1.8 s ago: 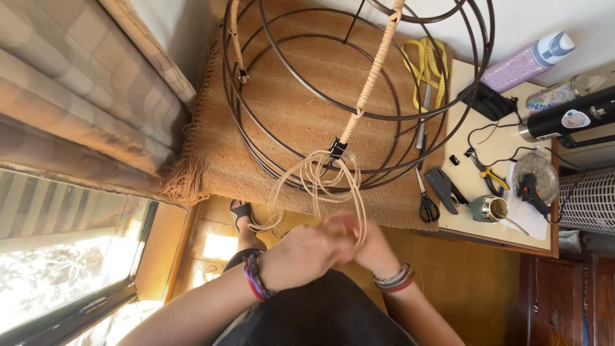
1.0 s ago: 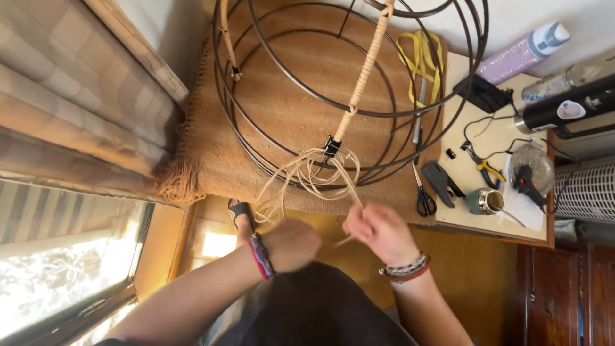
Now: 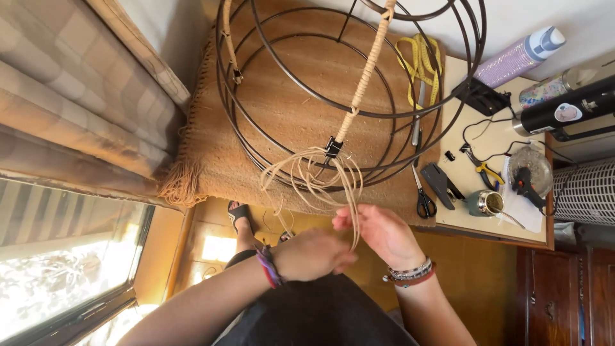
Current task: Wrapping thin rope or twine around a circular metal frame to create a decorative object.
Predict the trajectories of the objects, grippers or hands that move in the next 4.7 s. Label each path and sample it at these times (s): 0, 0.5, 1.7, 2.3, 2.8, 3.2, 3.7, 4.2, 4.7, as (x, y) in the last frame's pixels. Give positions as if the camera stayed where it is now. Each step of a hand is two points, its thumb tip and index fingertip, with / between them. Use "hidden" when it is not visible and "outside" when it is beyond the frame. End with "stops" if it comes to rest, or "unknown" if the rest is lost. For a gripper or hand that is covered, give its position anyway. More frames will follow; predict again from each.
thin tan twine: (320, 183) (323, 186) (319, 183) (320, 190) (321, 179) (324, 178) (318, 173) (309, 176) (305, 176)
left hand: (349, 252)/(337, 266) (336, 248)/(335, 253) (330, 261)/(334, 269) (336, 248)/(358, 232) (278, 176)/(280, 163) (287, 167)/(286, 168) (325, 192)/(328, 189) (320, 233)/(324, 226) (348, 212)/(355, 211)
right hand: (369, 207)/(349, 219) (362, 215)/(337, 224) (357, 232)/(341, 225) (336, 262)/(326, 257) (368, 203)/(358, 197) (364, 185)/(358, 181) (337, 235)/(341, 236) (371, 190)/(360, 188) (335, 229)/(336, 225)

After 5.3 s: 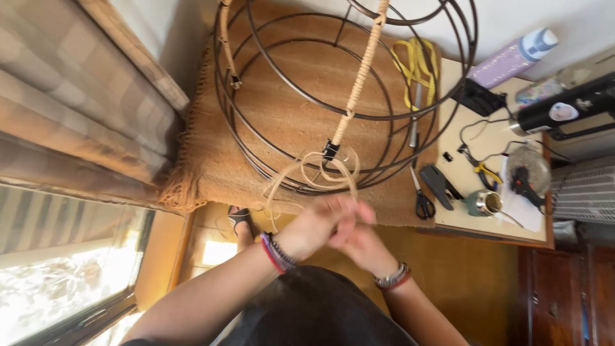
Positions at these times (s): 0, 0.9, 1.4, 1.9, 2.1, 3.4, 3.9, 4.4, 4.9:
thin tan twine: (312, 178) (309, 177) (305, 177) (296, 174) (305, 179) (308, 175) (309, 178) (312, 178) (332, 180)
left hand: (348, 212)/(365, 214) (345, 256)/(350, 251) (355, 218)/(361, 208) (335, 208)/(347, 199) (343, 242)/(345, 236) (340, 213)/(359, 208) (337, 234)/(339, 231) (330, 226)/(323, 229) (317, 203)/(313, 192)
right hand: (335, 238)/(326, 237) (358, 214)/(337, 205) (357, 223)/(353, 239) (335, 247)/(334, 252) (355, 228)/(342, 229) (341, 247)/(333, 245) (346, 238)/(337, 230) (343, 222)/(337, 204) (361, 207)/(358, 204)

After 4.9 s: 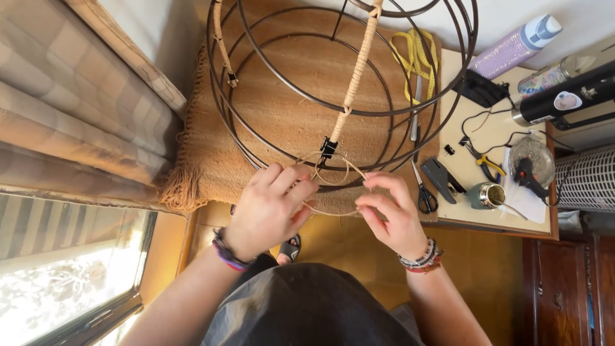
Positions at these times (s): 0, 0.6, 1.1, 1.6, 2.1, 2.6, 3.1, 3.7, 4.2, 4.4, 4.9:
thin tan twine: (332, 181) (330, 176) (327, 183) (330, 175) (320, 176) (328, 185) (323, 185) (299, 180) (321, 175) (319, 178) (320, 169)
left hand: (317, 204)/(312, 194) (331, 216)/(318, 217) (371, 215)/(371, 198) (317, 237)/(313, 241) (372, 221)/(370, 235) (377, 232)/(387, 217) (363, 284)/(363, 284) (361, 213)/(370, 183) (358, 206)/(367, 194) (342, 246)/(350, 250) (336, 246)/(328, 255)
right hand: (362, 207)/(359, 204) (395, 188)/(391, 195) (337, 245)/(338, 252) (464, 183)/(459, 194) (383, 203)/(355, 207) (380, 202)/(353, 198) (397, 201)/(371, 213) (383, 218)/(367, 221) (349, 247)/(343, 255) (367, 231)/(345, 208) (365, 217)/(347, 216)

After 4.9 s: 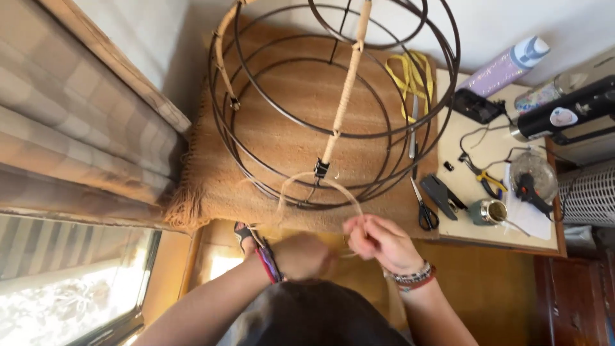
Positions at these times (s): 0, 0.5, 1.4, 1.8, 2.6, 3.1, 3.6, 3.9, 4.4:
thin tan twine: (317, 187) (313, 210) (305, 181) (298, 189) (331, 180) (357, 183) (327, 222) (308, 236) (356, 226)
black binder clip: (321, 168) (321, 168) (329, 165) (330, 150) stops
left hand: (333, 263)/(326, 273) (342, 243)/(350, 231) (304, 177)/(302, 180) (279, 181)/(274, 182) (309, 169)/(299, 176) (300, 191)/(299, 197) (319, 204)/(322, 208) (316, 195)/(327, 216) (313, 207)/(310, 221)
right hand: (362, 234)/(344, 233) (348, 259)/(341, 262) (341, 167)/(340, 160) (343, 156)/(340, 148) (346, 211)/(345, 211) (473, 216)/(474, 242) (347, 218)/(338, 233) (328, 254)/(326, 255) (460, 226)/(452, 222)

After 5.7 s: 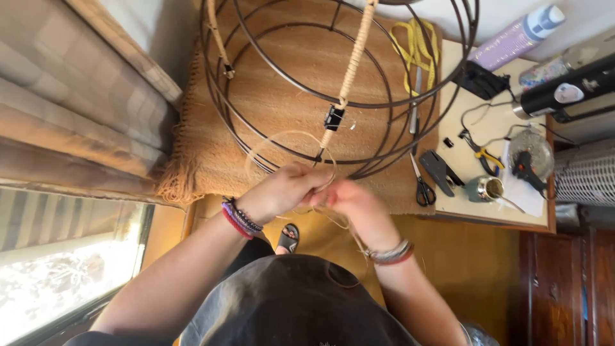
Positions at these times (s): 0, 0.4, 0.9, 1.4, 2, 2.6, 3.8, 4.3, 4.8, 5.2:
thin tan twine: (298, 163) (333, 199) (343, 182) (320, 175) (278, 157) (309, 161) (325, 192) (348, 182) (313, 170) (326, 189)
left hand: (329, 172)/(318, 201) (323, 179)/(324, 199) (323, 196)/(305, 199) (312, 171)/(305, 180) (332, 125)/(313, 113) (303, 168)/(323, 197) (315, 171)/(333, 192) (321, 193)/(309, 204) (329, 182)/(315, 209) (316, 179)/(329, 198)
right hand: (331, 206)/(318, 195) (396, 214)/(387, 226) (424, 174)/(398, 165) (344, 187)/(329, 172) (350, 153)/(346, 138) (333, 232)/(332, 233) (322, 248)/(329, 253) (434, 175)/(410, 170) (323, 210)/(313, 208) (364, 232)/(372, 249)

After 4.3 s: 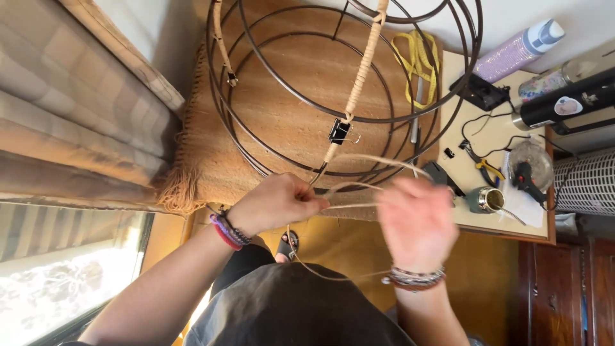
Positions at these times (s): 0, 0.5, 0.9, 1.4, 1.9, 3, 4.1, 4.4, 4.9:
thin tan twine: (351, 192) (315, 179) (328, 198) (347, 212) (318, 170) (323, 220) (343, 185) (369, 189) (314, 213)
left hand: (324, 204)/(312, 213) (332, 192)/(318, 219) (319, 190)/(331, 208) (325, 213)/(316, 219) (336, 210)/(318, 225) (334, 213)/(316, 209) (293, 171)/(312, 199) (299, 180)/(291, 178) (319, 189)/(336, 197)
right hand: (437, 187)/(414, 182) (324, 219)/(315, 217) (366, 241)/(373, 259) (426, 194)/(420, 194) (370, 200)/(360, 213) (375, 199)/(348, 184) (333, 247)/(334, 244) (424, 221)/(437, 241) (309, 255)/(307, 262)

